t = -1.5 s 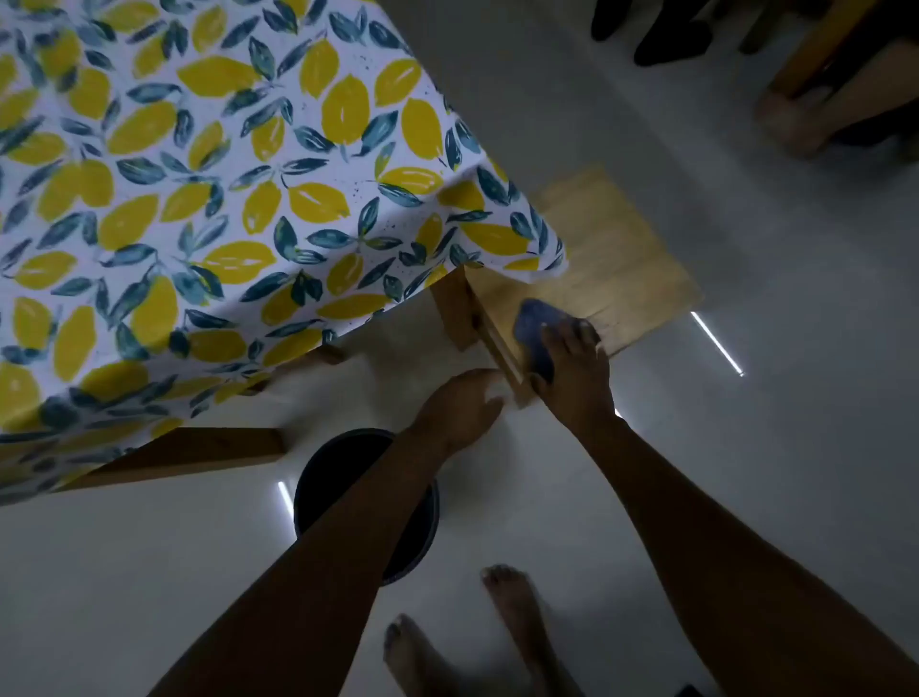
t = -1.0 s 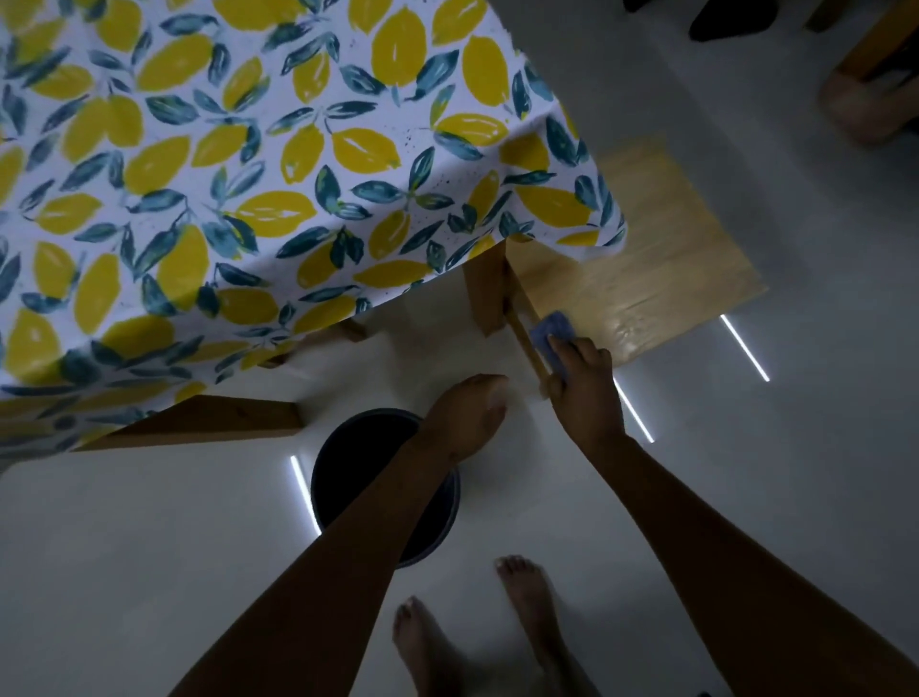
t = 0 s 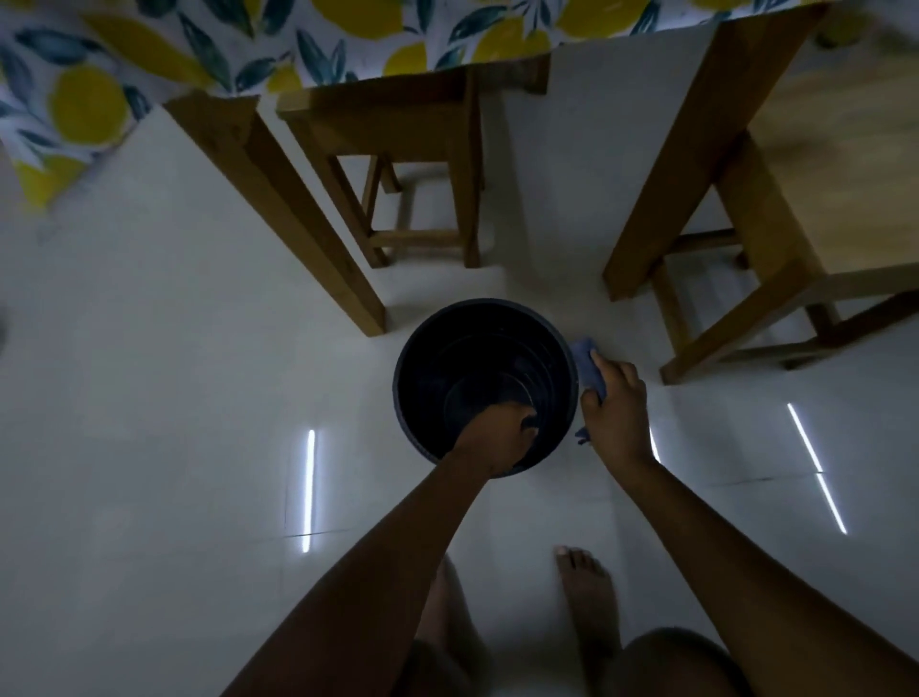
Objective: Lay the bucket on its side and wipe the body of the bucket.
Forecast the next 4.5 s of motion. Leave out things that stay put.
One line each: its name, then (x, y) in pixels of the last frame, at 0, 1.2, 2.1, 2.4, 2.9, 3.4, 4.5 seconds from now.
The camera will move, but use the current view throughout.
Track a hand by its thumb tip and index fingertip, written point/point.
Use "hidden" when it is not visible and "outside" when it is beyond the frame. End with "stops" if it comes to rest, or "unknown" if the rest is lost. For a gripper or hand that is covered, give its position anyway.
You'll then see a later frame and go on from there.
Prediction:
blue rag: (589, 374) (567, 380) (509, 378) (503, 389) (504, 379) stops
black plastic bucket: (485, 388) (504, 420) stops
left hand: (532, 427)/(530, 411) (458, 385)/(462, 401) (434, 393)/(438, 394) stops
right hand: (596, 391)/(598, 351) (565, 394)/(570, 365) (501, 381)/(501, 365) (486, 405)/(486, 380) (493, 379)/(491, 363) (493, 367)/(495, 351) (492, 390)/(491, 367)

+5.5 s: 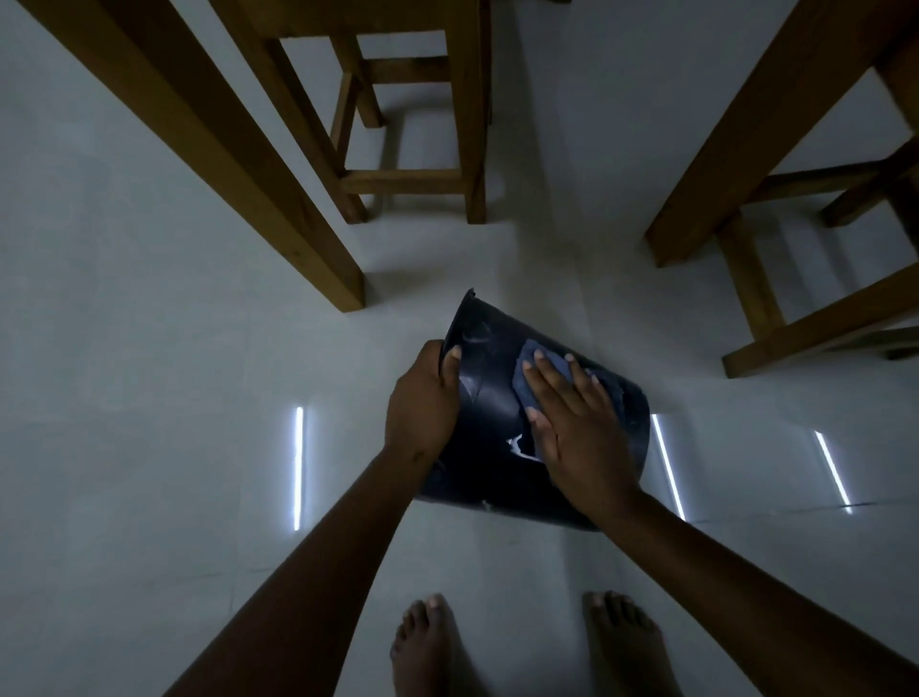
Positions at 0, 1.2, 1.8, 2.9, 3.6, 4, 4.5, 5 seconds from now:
blue rag: (551, 381) (550, 412) (514, 386) (531, 390) (535, 392) (548, 406) (526, 396) (530, 385)
black plastic bucket: (528, 420) (519, 433) (519, 436) (503, 444) (530, 425) stops
left hand: (455, 344)/(461, 353) (454, 344)/(452, 363) (458, 340)/(453, 363) (453, 377)/(455, 375) (463, 357)/(460, 380) (462, 347)/(459, 373) stops
right hand: (535, 405)/(532, 365) (524, 449)/(525, 398) (498, 407)/(498, 364) (526, 370)/(525, 339) (515, 417)/(514, 370) (526, 440)/(528, 388) (506, 431)/(507, 379) (510, 411)/(513, 364)

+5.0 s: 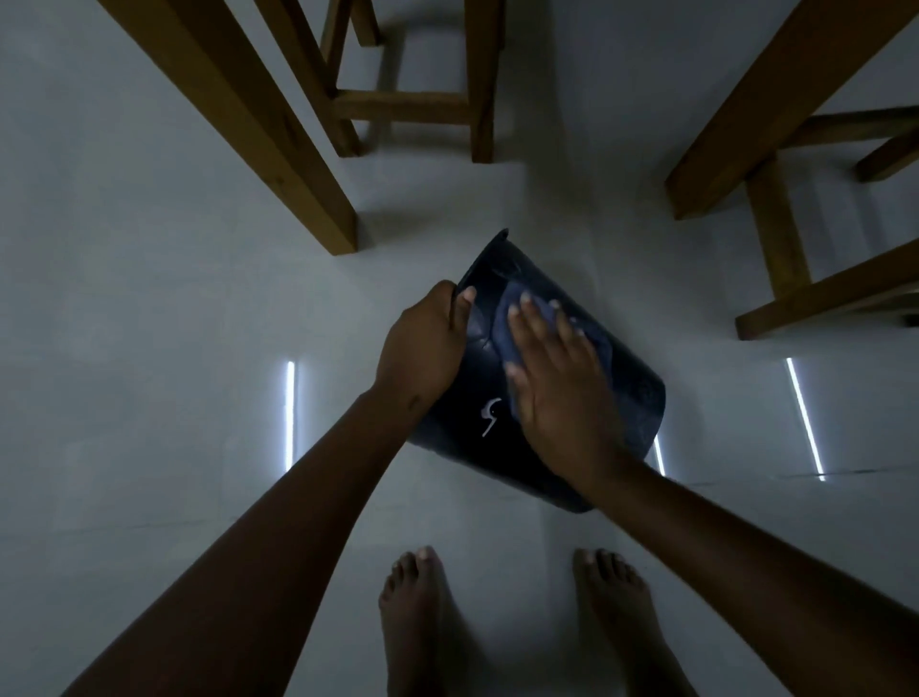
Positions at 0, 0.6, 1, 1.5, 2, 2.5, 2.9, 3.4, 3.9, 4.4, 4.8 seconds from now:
blue rag: (538, 333) (561, 311) (555, 342) (555, 323) (571, 321) (562, 344) (578, 304) (574, 322) (564, 339) (572, 334) (577, 309)
black plastic bucket: (533, 377) (540, 366) (547, 375) (546, 377) (547, 375) (544, 376) (557, 356) (549, 387) (547, 387) (556, 375) (558, 375)
left hand: (469, 284)/(462, 316) (473, 296)/(468, 300) (491, 285)/(478, 315) (493, 277)/(479, 306) (494, 278)/(484, 307) (490, 279)/(479, 308) (471, 313)/(467, 339) (502, 280)/(489, 313) (504, 279)/(493, 312) (493, 291)/(487, 323) (500, 284)/(496, 314)
right hand: (515, 361)/(520, 311) (542, 319)/(545, 281) (531, 375)/(530, 321) (535, 343)/(539, 294) (553, 336)/(565, 293) (544, 382)/(551, 331) (565, 309)/(571, 267) (572, 315)/(578, 280) (549, 365)/(556, 316) (548, 362)/(556, 313) (573, 315)/(578, 277)

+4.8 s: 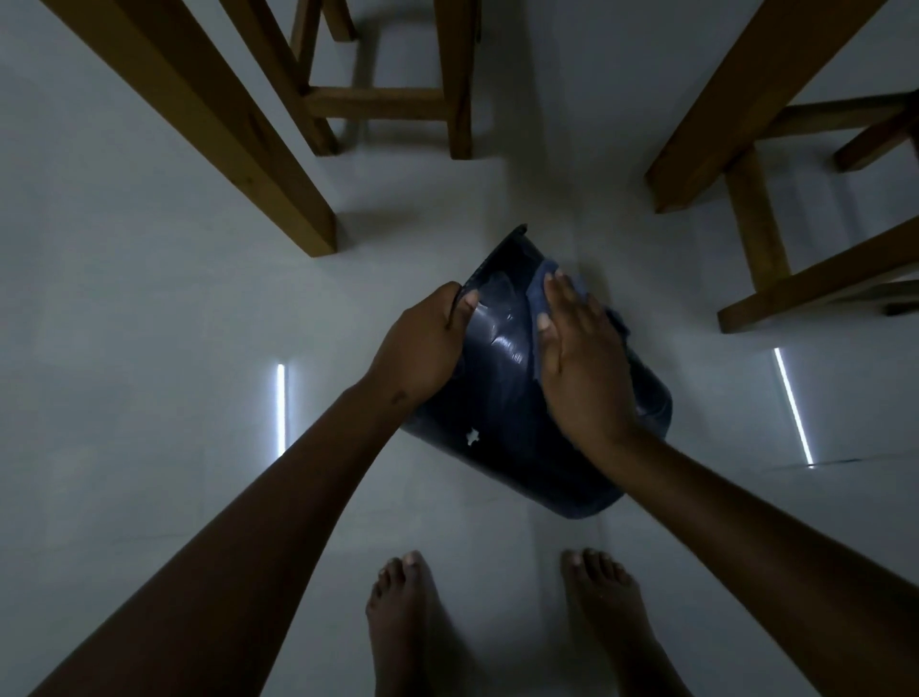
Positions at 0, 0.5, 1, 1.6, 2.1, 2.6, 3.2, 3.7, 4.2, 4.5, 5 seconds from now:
blue rag: (554, 309) (552, 308) (571, 297) (549, 340) (529, 378) (533, 368) (572, 312) (569, 324) (549, 340) (578, 322) (579, 312)
black plastic bucket: (536, 377) (536, 373) (555, 351) (534, 386) (535, 383) (536, 383) (554, 360) (537, 388) (536, 391) (546, 379) (551, 374)
left hand: (474, 285)/(472, 316) (475, 281)/(472, 313) (461, 314)/(457, 346) (480, 280)/(469, 318) (473, 279)/(465, 312) (486, 272)/(475, 310) (467, 306)/(458, 339) (488, 276)/(475, 315) (489, 275)/(475, 312) (490, 289)/(477, 315) (501, 278)/(489, 305)
right hand: (549, 315)/(555, 276) (538, 326)/(547, 282) (564, 300)/(568, 258) (531, 373)/(531, 320) (500, 422)/(494, 362) (508, 407)/(504, 350) (562, 336)/(569, 288) (568, 321)/(569, 284) (532, 377)/(532, 323) (569, 332)/(572, 288) (572, 308)/(580, 270)

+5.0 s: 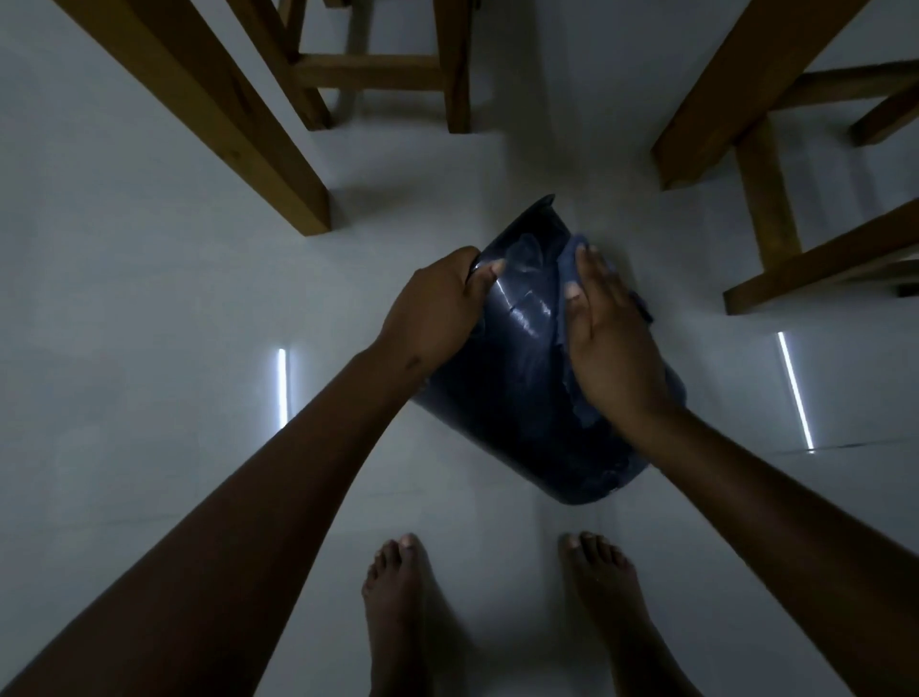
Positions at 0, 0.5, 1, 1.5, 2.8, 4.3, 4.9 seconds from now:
blue rag: (579, 290) (583, 299) (583, 283) (584, 307) (517, 390) (572, 294) (592, 270)
black plastic bucket: (549, 355) (545, 357) (556, 342) (546, 362) (537, 363) (530, 370) (552, 352)
left hand: (496, 254)/(484, 283) (497, 254)/(484, 287) (479, 281)/(472, 306) (494, 259)/(483, 301) (486, 262)/(477, 297) (495, 255)/(484, 294) (483, 289)/(469, 319)
right hand: (571, 285)/(581, 246) (571, 297)/(588, 255) (569, 293)/(580, 245) (582, 299)/(586, 260) (504, 443)/(488, 379) (566, 290)/(576, 252) (590, 287)/(594, 239)

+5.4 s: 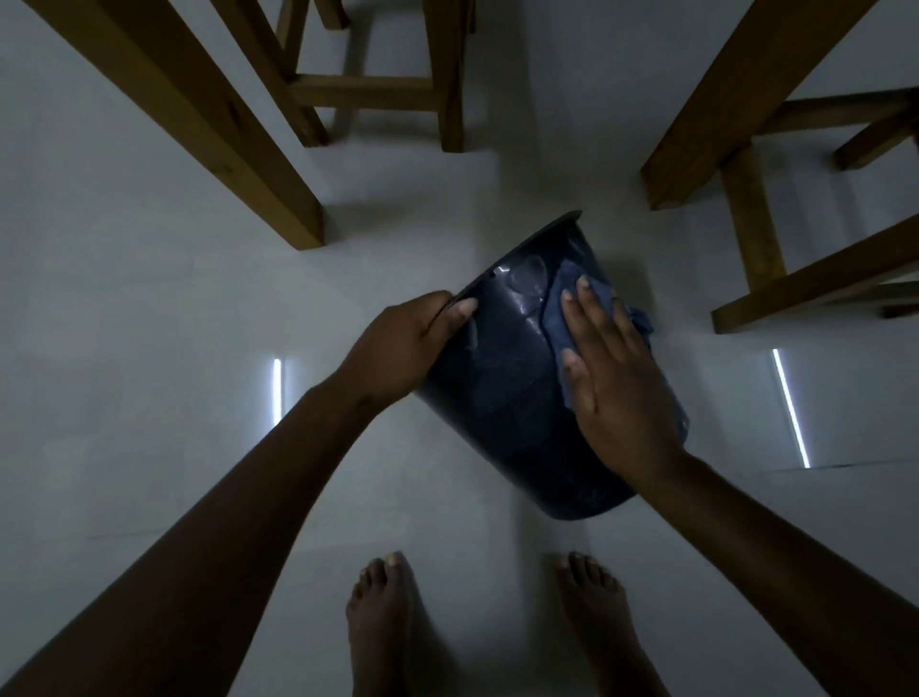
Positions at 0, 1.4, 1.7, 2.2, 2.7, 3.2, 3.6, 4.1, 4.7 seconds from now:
blue rag: (579, 313) (555, 353) (548, 336) (577, 324) (579, 323) (568, 358) (568, 349) (521, 389) (512, 425)
black plastic bucket: (553, 368) (549, 373) (513, 414) (524, 394) (539, 385) (516, 420) stops
left hand: (470, 294)/(463, 328) (490, 281)/(478, 317) (492, 285)/(469, 323) (479, 282)/(469, 326) (477, 284)/(480, 322) (535, 280)/(493, 329) (498, 286)/(473, 338) (533, 272)/(517, 316) (510, 280)/(499, 323)
right hand: (566, 350)/(566, 294) (533, 393)/(526, 337) (536, 370)/(534, 316) (562, 354)/(566, 301) (559, 367)/(562, 311) (553, 405)/(556, 346) (551, 392)/(555, 335) (507, 437)/(484, 381) (485, 479)/(450, 473)

